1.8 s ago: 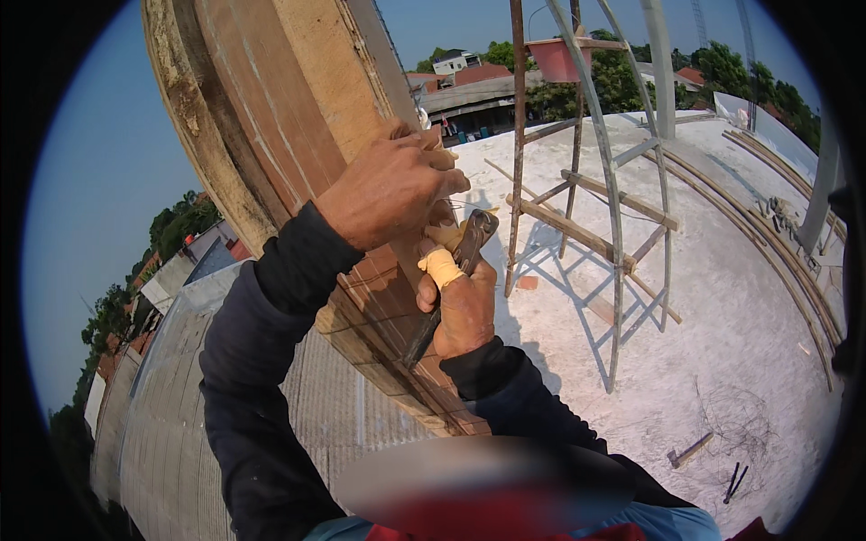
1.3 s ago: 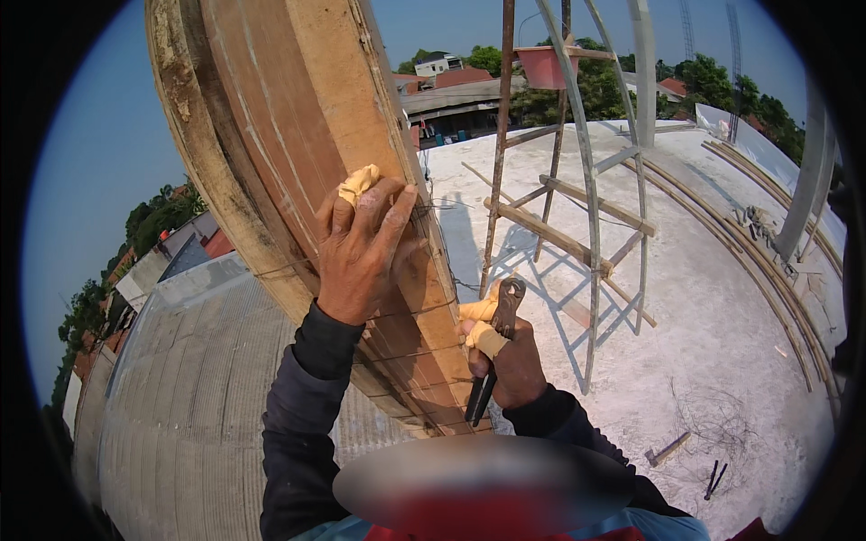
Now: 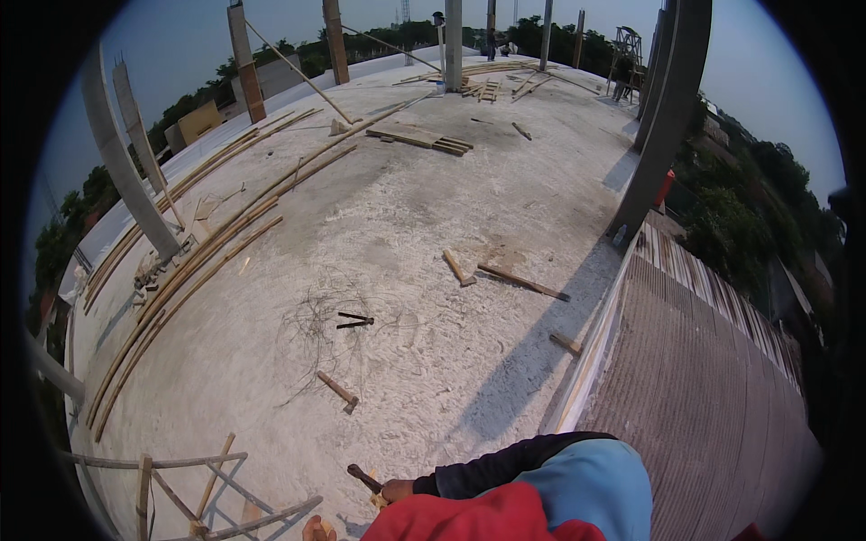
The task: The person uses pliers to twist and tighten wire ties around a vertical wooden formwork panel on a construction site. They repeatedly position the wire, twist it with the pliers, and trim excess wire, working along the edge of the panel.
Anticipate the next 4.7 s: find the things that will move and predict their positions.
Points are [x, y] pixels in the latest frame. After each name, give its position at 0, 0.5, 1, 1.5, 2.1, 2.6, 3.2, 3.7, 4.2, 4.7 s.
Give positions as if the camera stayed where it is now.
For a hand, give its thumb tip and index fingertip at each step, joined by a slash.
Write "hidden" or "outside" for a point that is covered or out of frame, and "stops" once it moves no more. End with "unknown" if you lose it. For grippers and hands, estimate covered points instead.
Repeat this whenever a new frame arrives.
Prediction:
dark steel end-cutting pliers: [374, 486] [319, 506] outside outside outside hidden hidden hidden hidden hidden
left hand: [330, 490]/[316, 477] [308, 505]/[315, 494] outside outside outside unknown
right hand: [374, 511]/[370, 507] [330, 525]/[336, 523] outside outside outside unknown

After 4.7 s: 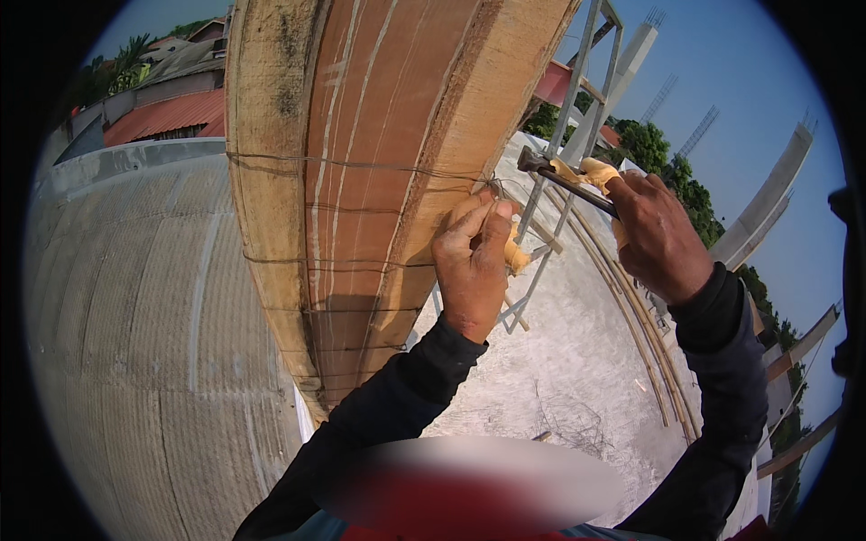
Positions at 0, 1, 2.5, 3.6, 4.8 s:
dark steel end-cutting pliers: [575, 188] [492, 220] [407, 360] [540, 211] [559, 245]
thin metal tie wire loop: [484, 183] [466, 180] [473, 188] [470, 181] [480, 182]
left hand: [501, 204]/[507, 207] [482, 193]/[475, 205] [443, 166]/[485, 179] [444, 243]/[440, 217] [518, 275]/[537, 248]
right hand: [629, 215]/[611, 184] [519, 261]/[519, 232] [405, 390]/[413, 377] [574, 257]/[573, 237] [563, 283]/[582, 283]

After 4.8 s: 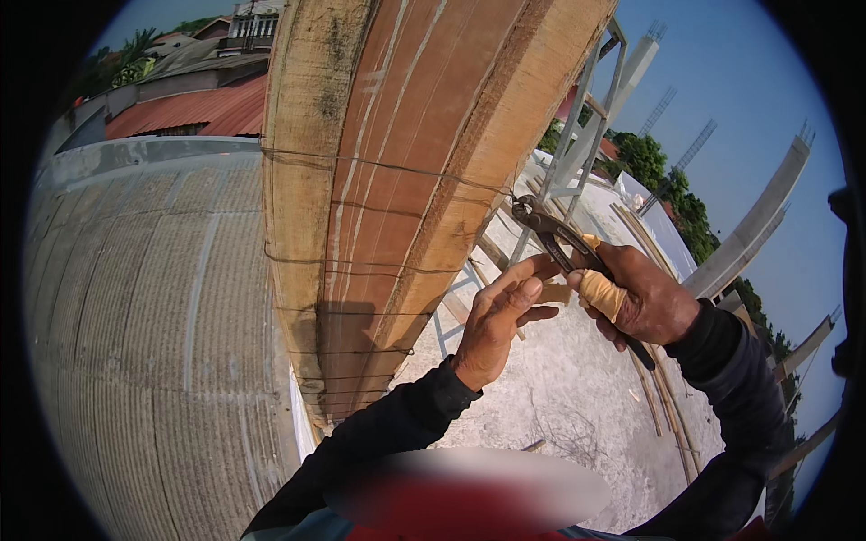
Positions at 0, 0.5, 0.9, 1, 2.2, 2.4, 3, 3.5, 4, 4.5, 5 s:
dark steel end-cutting pliers: [571, 254] [576, 265] [582, 241] [595, 245] [576, 247] [602, 230] [606, 233] [589, 240] [564, 278] [584, 258] [581, 259]
left hand: [534, 281]/[549, 256] [546, 268]/[592, 234] [578, 260]/[598, 238] [599, 306]/[594, 281] [298, 109]/[300, 118] [295, 104]/[298, 118] [353, 171]/[370, 144] [363, 167]/[391, 145] [555, 273]/[569, 242] [588, 277]/[592, 234] [572, 257]/[591, 224]
right hand: [576, 289]/[591, 289] [573, 307]/[580, 302] [625, 307]/[634, 277] [632, 300]/[637, 273] [616, 284]/[620, 256] [642, 279]/[645, 246] [636, 267]/[649, 268] [619, 270]/[621, 280] [595, 300]/[572, 322] [595, 308]/[609, 284] [607, 299]/[607, 316]

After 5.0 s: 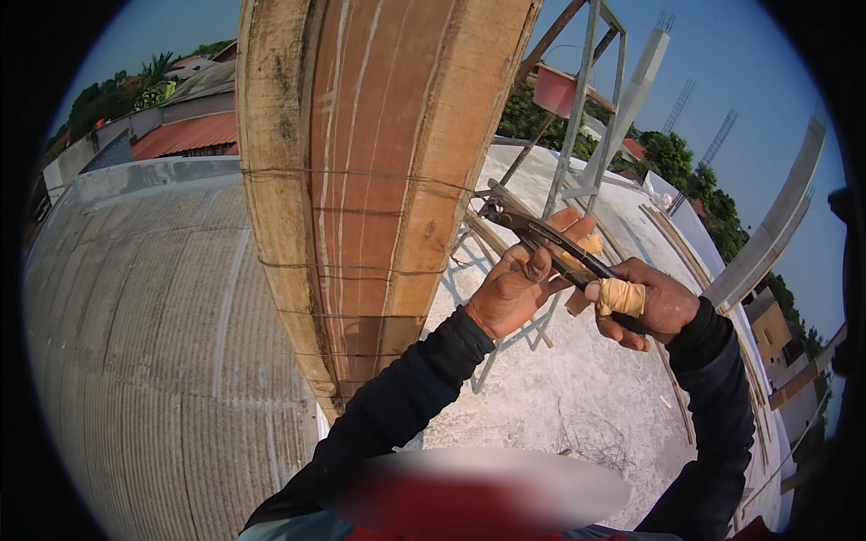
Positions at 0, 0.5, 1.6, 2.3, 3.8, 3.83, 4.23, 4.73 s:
dark steel end-cutting pliers: [558, 252] [556, 231] [560, 247] [560, 252] [565, 273] [563, 273] [548, 222] [530, 219]
left hand: [540, 248]/[572, 214] [558, 215]/[575, 225] [568, 220]/[594, 241] [559, 221]/[589, 239] [600, 292]/[606, 282] [600, 286]/[606, 277] [571, 221]/[598, 215] [555, 213]/[591, 212]
right hand: [589, 293]/[593, 313] [594, 307]/[613, 270] [599, 274]/[600, 297] [589, 285]/[594, 315] [602, 342]/[606, 311] [605, 340]/[608, 307] [606, 290]/[606, 243] [599, 275]/[596, 234]

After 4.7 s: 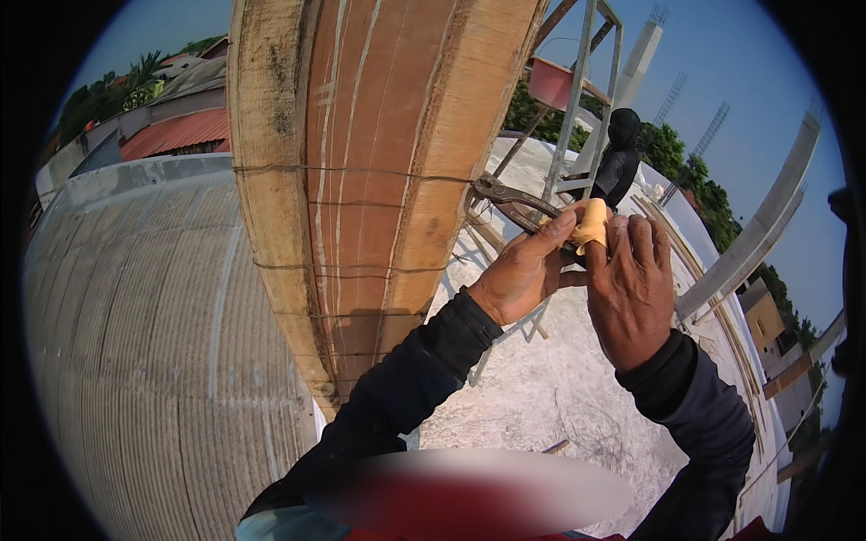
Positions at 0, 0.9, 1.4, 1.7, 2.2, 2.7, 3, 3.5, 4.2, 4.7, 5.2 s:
dark steel end-cutting pliers: [534, 215] [492, 218] [513, 257] [508, 270] [467, 275] [507, 262] [473, 274] [401, 245] [498, 289] [502, 259] [478, 249]
thin metal tie wire loop: [467, 181] [448, 199] [445, 187] [465, 186] [440, 188] [441, 181] [437, 179] [394, 193] [451, 190] [447, 195] [427, 203]
left hand: [562, 209]/[596, 208] [389, 408]/[393, 401] [429, 390]/[432, 384] [416, 380]/[423, 377] [474, 257]/[477, 256] [517, 242]/[503, 250] [498, 264]/[461, 268] [423, 275]/[387, 240] [497, 281]/[504, 274] [528, 271]/[512, 251] [510, 263]/[484, 240]
right hand: [604, 272]/[602, 231] [501, 239]/[502, 213] [527, 298]/[529, 298] [534, 299]/[505, 320] [487, 317]/[448, 339] [513, 317]/[518, 316] [460, 337]/[453, 345] [327, 302]/[331, 296] [533, 321]/[486, 339] [513, 306]/[528, 294] [477, 277]/[486, 261]

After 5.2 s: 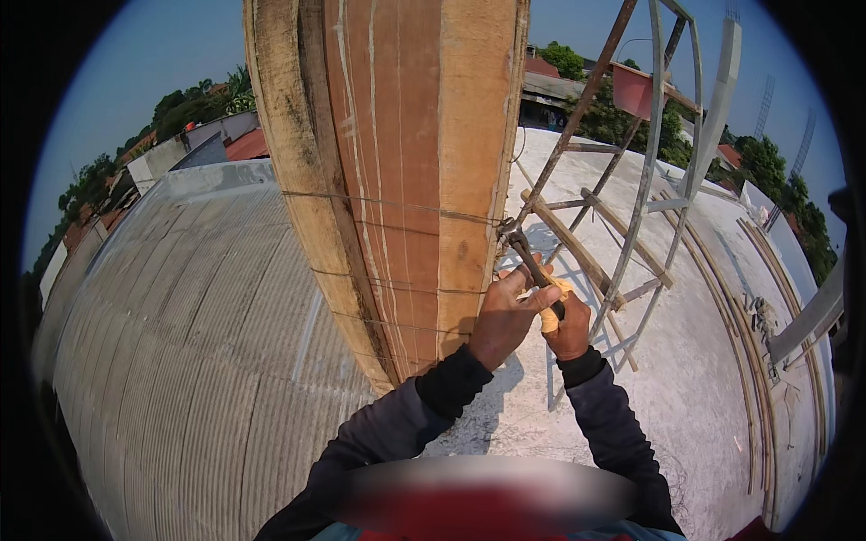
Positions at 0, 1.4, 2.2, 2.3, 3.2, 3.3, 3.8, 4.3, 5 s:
dark steel end-cutting pliers: [536, 273] [594, 156] [571, 288] [570, 289] [519, 289] [514, 289] [522, 312] [550, 295] [525, 294]
thin metal tie wire loop: [492, 222] [524, 213] [531, 213] [531, 213] [522, 220] [518, 219] [500, 211] [510, 212] [519, 215]
left hand: [559, 292]/[544, 264] [470, 389]/[480, 386] [425, 404]/[433, 402] [431, 401]/[439, 399] [421, 372]/[436, 367] [418, 367]/[434, 361] [492, 304]/[556, 296] [530, 303]/[574, 288] [528, 315]/[524, 299]
right hand: [535, 302]/[547, 286] [631, 98]/[608, 78] [563, 330]/[569, 319] [568, 335]/[575, 319] [483, 328]/[482, 327] [482, 325]/[479, 323] [539, 341]/[492, 363] [535, 374]/[573, 362] [503, 337]/[511, 332]

